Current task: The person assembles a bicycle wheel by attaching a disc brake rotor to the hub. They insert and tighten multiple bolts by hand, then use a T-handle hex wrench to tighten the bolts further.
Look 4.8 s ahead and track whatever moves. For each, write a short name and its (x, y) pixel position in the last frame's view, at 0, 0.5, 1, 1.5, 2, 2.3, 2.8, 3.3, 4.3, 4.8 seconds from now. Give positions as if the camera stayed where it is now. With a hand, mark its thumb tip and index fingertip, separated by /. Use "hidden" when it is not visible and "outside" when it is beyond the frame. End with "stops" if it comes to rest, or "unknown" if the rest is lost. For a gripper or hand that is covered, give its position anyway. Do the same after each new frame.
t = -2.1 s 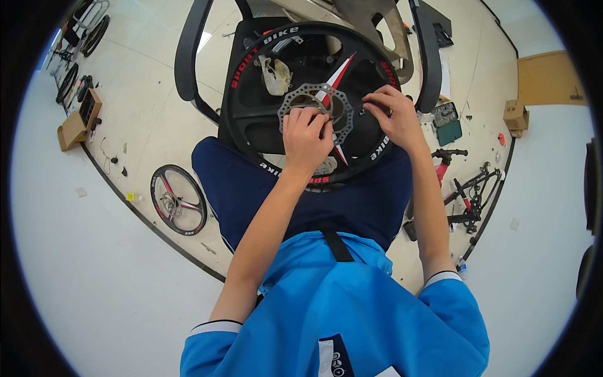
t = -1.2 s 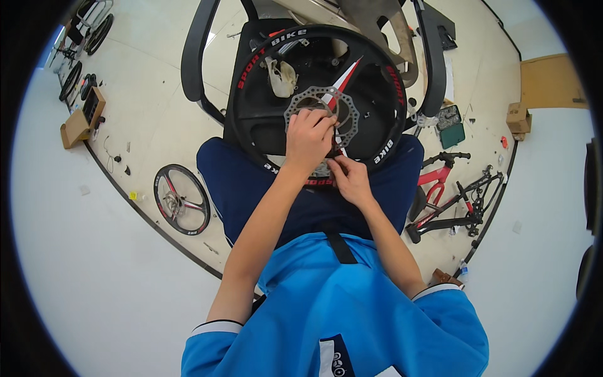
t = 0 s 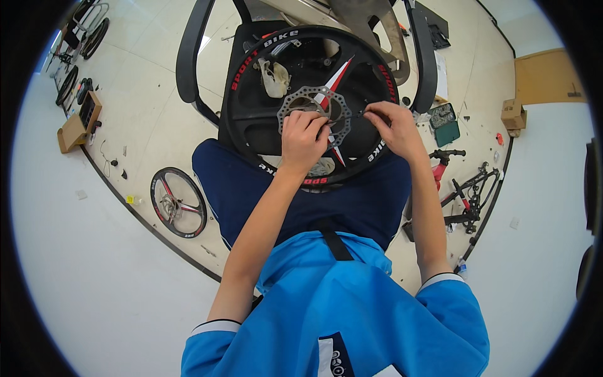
small black hex wrench: (349, 118) (336, 100) (333, 97) (347, 119) (348, 128) (343, 125) (376, 137) (358, 110) (365, 100) (361, 121)
left hand: (325, 126)/(326, 120) (329, 123)/(324, 124) (331, 121)/(326, 123) (329, 127)/(327, 127) (328, 132)/(327, 130) (325, 132)/(323, 128) (335, 140)/(334, 124) (348, 102)/(333, 99) (301, 95)/(299, 96) (300, 99)/(291, 93)
right hand: (368, 116)/(368, 110) (345, 89)/(340, 81) (341, 88)/(334, 80) (359, 115)/(368, 108) (361, 129)/(367, 125) (358, 124)/(362, 122) (377, 119)/(371, 122) (351, 114)/(358, 111) (357, 101)/(364, 100) (357, 118)/(358, 118)

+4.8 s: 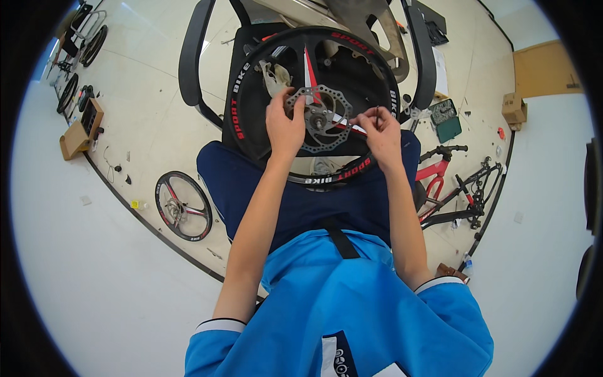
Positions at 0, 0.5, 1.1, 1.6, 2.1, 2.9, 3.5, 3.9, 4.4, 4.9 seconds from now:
small black hex wrench: (363, 119) (348, 124) (352, 120) (367, 118) (359, 116) (346, 151) (340, 144) (341, 140) (344, 139) (352, 134)
left hand: (302, 99)/(293, 94) (317, 136)/(313, 125) (327, 128)/(327, 120) (328, 129)/(329, 121) unknown
right hand: (359, 116)/(359, 116) (330, 124)/(329, 121) (334, 122)/(337, 124) (378, 104)/(361, 117) (368, 102)/(352, 114) (335, 129)/(337, 139) (336, 122)/(330, 133) (340, 121)/(330, 128) (337, 137)/(335, 125) (334, 130)/(339, 124)

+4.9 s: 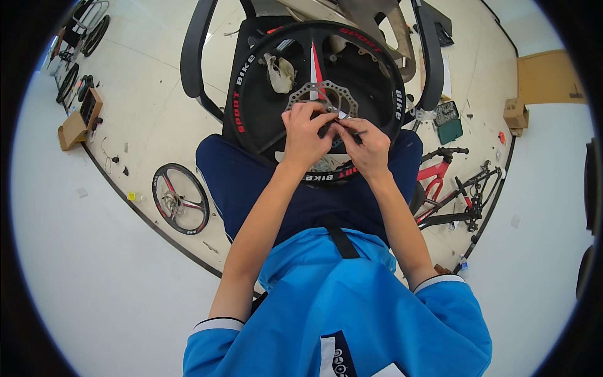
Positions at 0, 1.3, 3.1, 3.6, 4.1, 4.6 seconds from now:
small black hex wrench: (355, 133) (346, 134) (348, 123) (344, 120) (339, 111) (347, 131)
right hand: (337, 127)/(343, 122) (332, 129)/(336, 119) (356, 128)/(353, 122) (353, 122)/(350, 115) (348, 108)/(351, 96) (356, 136)/(368, 138)

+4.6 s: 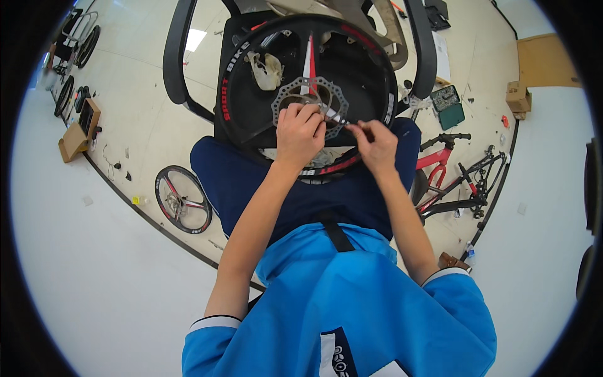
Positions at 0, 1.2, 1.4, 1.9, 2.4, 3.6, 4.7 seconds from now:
small black hex wrench: (339, 123) (334, 131) (333, 131) (356, 93) (353, 83) (335, 113) (338, 115)
left hand: (321, 124)/(321, 119) (305, 119)/(307, 105) (311, 90)/(309, 80) (345, 102)/(327, 94) (344, 101)/(327, 92) (292, 103)/(278, 98) (319, 117)/(318, 108)
right hand: (349, 128)/(361, 129) (333, 136)/(343, 142) (329, 134)/(346, 145) (352, 93)/(363, 87) (349, 88)/(354, 92) (323, 119)/(325, 114) (325, 109)/(331, 105)

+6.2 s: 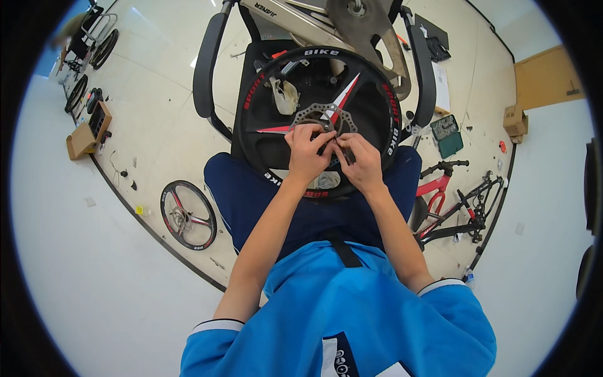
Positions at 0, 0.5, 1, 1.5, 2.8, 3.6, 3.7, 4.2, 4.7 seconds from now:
small black hex wrench: (347, 154) (352, 150) (350, 154) (344, 137) (348, 146) (345, 148) (345, 143) (347, 148) (347, 149)
right hand: (335, 147)/(343, 143) (336, 144)/(342, 139) (335, 145)/(339, 136) (332, 142)/(338, 135) (338, 143)/(342, 135) (335, 144)/(335, 133) stops

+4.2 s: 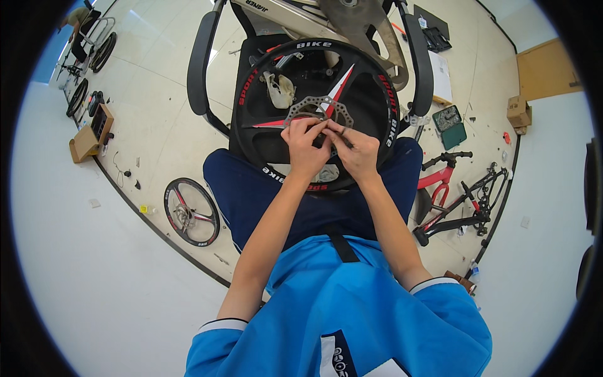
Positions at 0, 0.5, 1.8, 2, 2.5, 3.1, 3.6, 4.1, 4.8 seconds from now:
small black hex wrench: (344, 140) (343, 142) (345, 131) (339, 134) (336, 136) (329, 143) (327, 140) (340, 144) (334, 141)
right hand: (330, 133)/(331, 122) (330, 137)/(331, 126) (333, 134)/(339, 128) (329, 132)/(335, 124) (333, 139)/(335, 127) (296, 317)/(303, 306) (321, 324)/(325, 312) (338, 335)/(341, 323) (340, 343)/(340, 332)

